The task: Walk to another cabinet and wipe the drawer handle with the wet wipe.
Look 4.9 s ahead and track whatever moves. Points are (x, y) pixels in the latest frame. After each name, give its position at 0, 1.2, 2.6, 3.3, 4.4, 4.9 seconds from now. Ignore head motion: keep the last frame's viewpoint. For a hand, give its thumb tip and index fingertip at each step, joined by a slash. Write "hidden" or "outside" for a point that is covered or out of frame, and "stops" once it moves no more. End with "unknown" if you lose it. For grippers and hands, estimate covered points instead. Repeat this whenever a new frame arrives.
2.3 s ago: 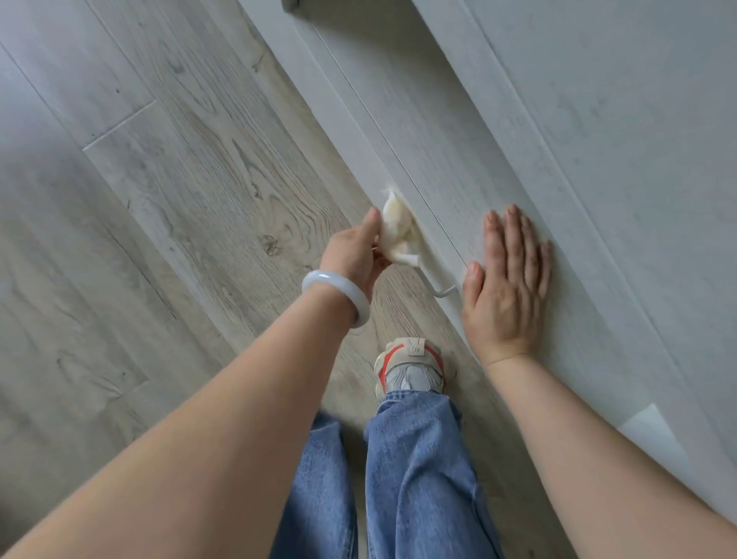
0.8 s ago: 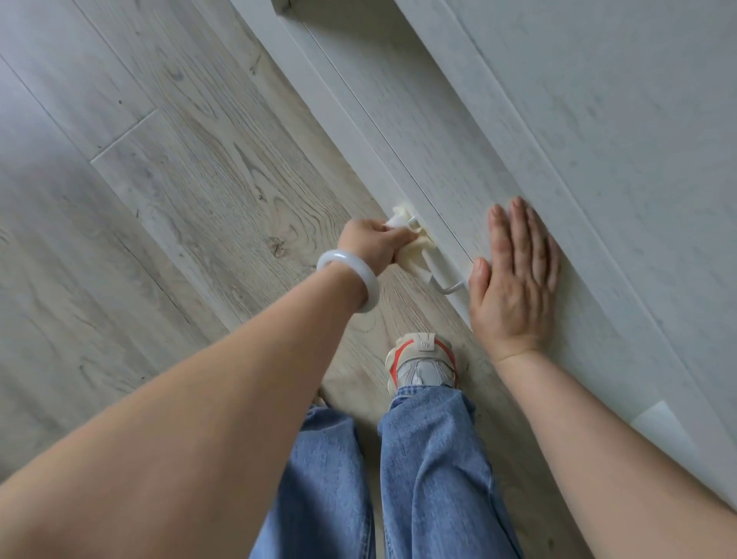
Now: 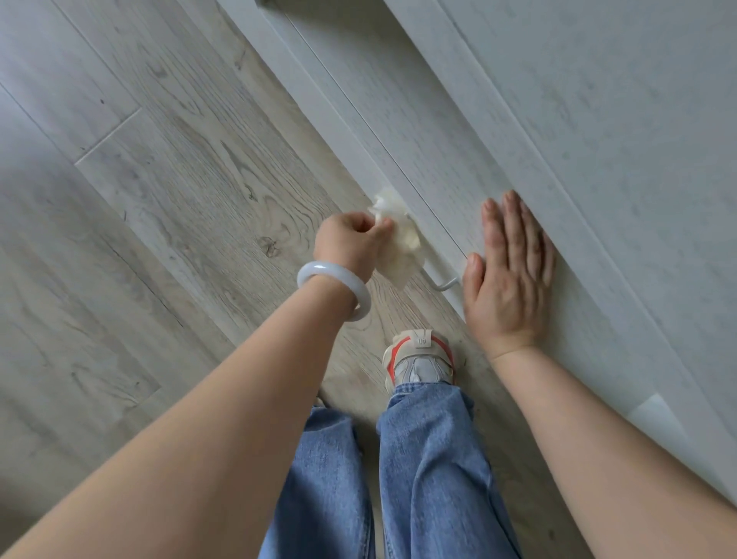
crumpled cream-white wet wipe: (397, 234) (425, 278) (398, 237) (404, 236) (445, 289) (433, 280)
left hand: (389, 217)/(383, 239) (414, 283)/(416, 267) (380, 243)/(398, 230) (403, 226)/(392, 231) (451, 285)/(432, 299) (443, 278)/(421, 284)
right hand: (484, 245)/(510, 221) (488, 246)/(509, 228) (489, 242)/(514, 222) (477, 262)/(495, 256) (487, 246)/(508, 231) (485, 244)/(504, 212)

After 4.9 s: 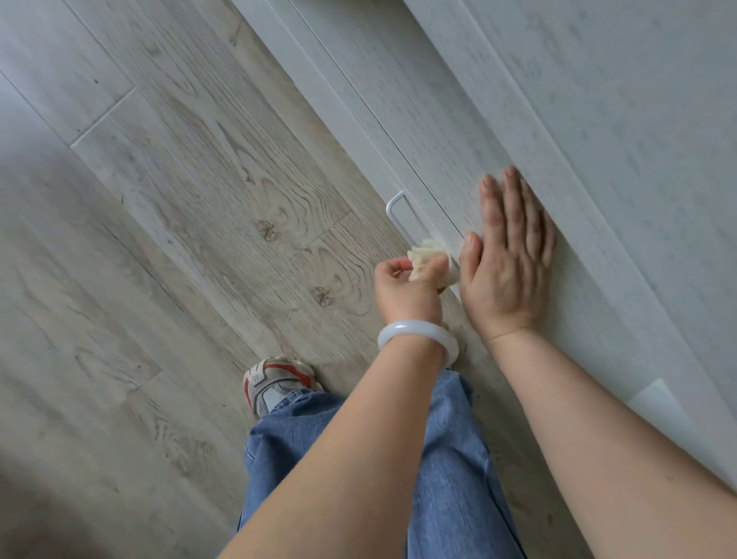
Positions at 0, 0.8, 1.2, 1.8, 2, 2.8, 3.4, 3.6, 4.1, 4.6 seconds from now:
crumpled cream-white wet wipe: (430, 262) (377, 190) (404, 246) (416, 248) (395, 219) (437, 288) (430, 261) (392, 219) (387, 208) (405, 240)
left hand: (440, 259)/(417, 265) (383, 188)/(372, 170) (400, 236)/(393, 245) (413, 231)/(400, 239) (391, 201)/(396, 205) (443, 294)/(423, 290) (441, 255)/(421, 250) (400, 204)/(387, 205) (388, 197)/(375, 187) (419, 239)/(414, 261)
right hand: (483, 223)/(504, 189) (478, 252)/(491, 255) (488, 220)/(510, 210) (487, 226)/(511, 207) (486, 228)/(506, 208) (490, 222)/(515, 208) (490, 226)/(514, 208) (488, 227)/(517, 210) (487, 221)/(510, 209) (481, 228)/(501, 190)

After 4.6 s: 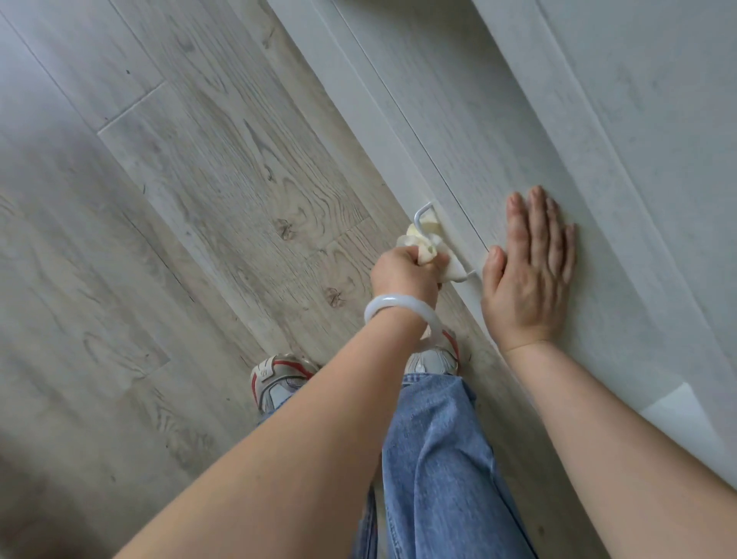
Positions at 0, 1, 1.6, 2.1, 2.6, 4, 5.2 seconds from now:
crumpled cream-white wet wipe: (428, 248) (429, 271) (218, 118) outside outside outside outside
left hand: (443, 248)/(435, 269) (433, 278)/(425, 283) (243, 143)/(241, 123) outside unknown
right hand: (505, 242)/(526, 207) (498, 247)/(520, 213) (360, 107)/(393, 68) unknown

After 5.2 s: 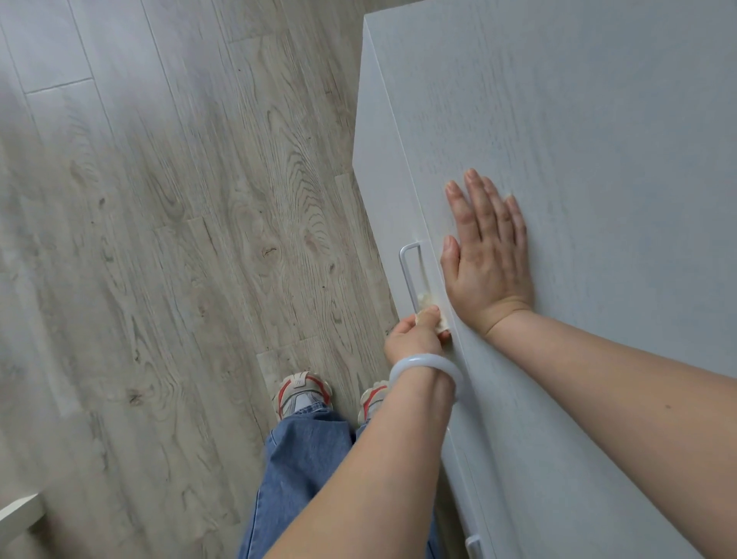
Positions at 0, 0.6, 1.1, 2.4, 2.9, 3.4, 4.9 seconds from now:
crumpled cream-white wet wipe: (432, 313) (405, 264) (428, 324) (409, 254) (401, 254) (410, 282) (412, 298)
left hand: (440, 311)/(434, 316) (411, 259)/(412, 268) (437, 311)/(431, 323) (422, 254)/(414, 258) (404, 247)/(392, 258) (418, 270)/(413, 269) (429, 293)/(409, 285)

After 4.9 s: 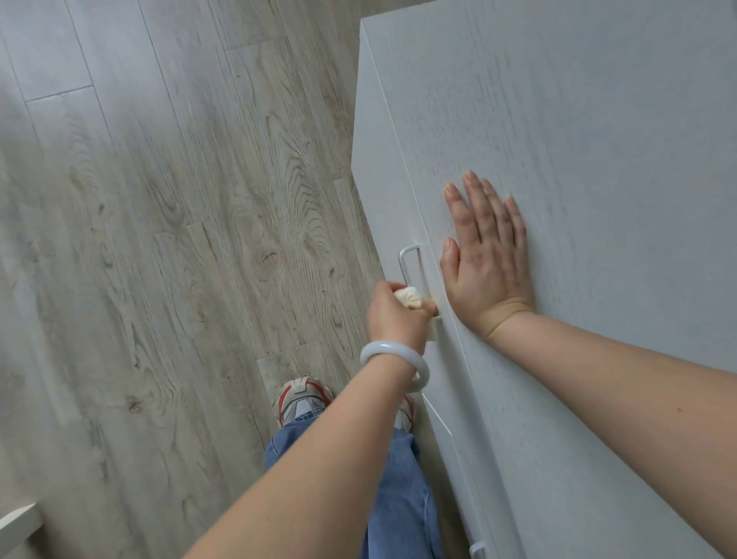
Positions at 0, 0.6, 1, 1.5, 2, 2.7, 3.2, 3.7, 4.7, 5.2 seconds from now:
crumpled cream-white wet wipe: (411, 301) (396, 246) (402, 267) (411, 254) (414, 273) (425, 300) (419, 283) (428, 307) (410, 261) (412, 256)
left hand: (428, 295)/(408, 288) (420, 241)/(391, 222) (384, 237)/(393, 234) (409, 233)/(408, 239) (399, 261)/(403, 272) (414, 283)/(405, 282) (406, 262)/(397, 261) (420, 303)/(416, 301) (416, 260)/(409, 256) (409, 247)/(417, 259)

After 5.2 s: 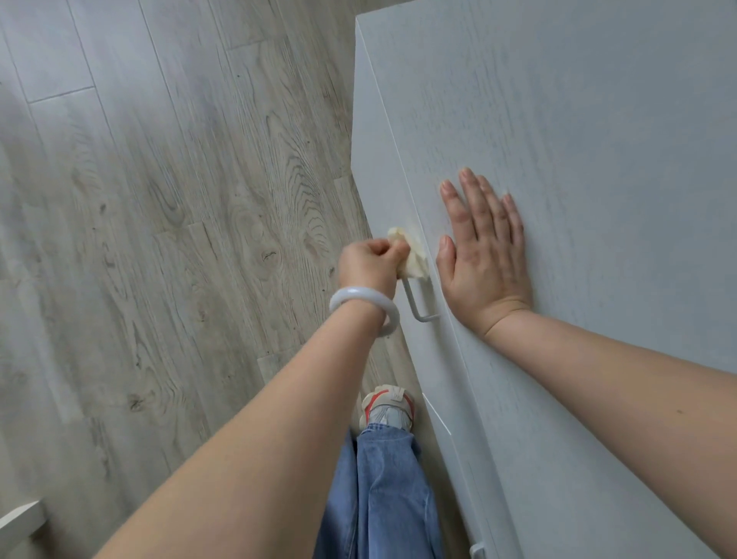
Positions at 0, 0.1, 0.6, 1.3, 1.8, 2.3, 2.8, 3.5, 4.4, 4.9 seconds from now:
crumpled cream-white wet wipe: (409, 255) (408, 245) (407, 250) (415, 275) (419, 294) (422, 306) (399, 233) (412, 293) (415, 308) (397, 312)
left hand: (406, 246)/(414, 258) (405, 233)/(411, 246) (408, 251)/(412, 253) (390, 257)/(396, 253) (429, 301)/(429, 309) (432, 324)/(426, 316) (393, 234)/(392, 250) (410, 294)/(416, 298) (424, 317)/(413, 323) (390, 315)/(394, 299)
right hand: (450, 236)/(454, 181) (450, 236)/(454, 181) (451, 236)/(455, 180) (450, 236)/(455, 181) (451, 236)/(454, 181) (450, 235)/(454, 181) (449, 235)/(454, 181) (450, 236)/(454, 180) (449, 237)/(453, 183) (460, 299)/(463, 267)

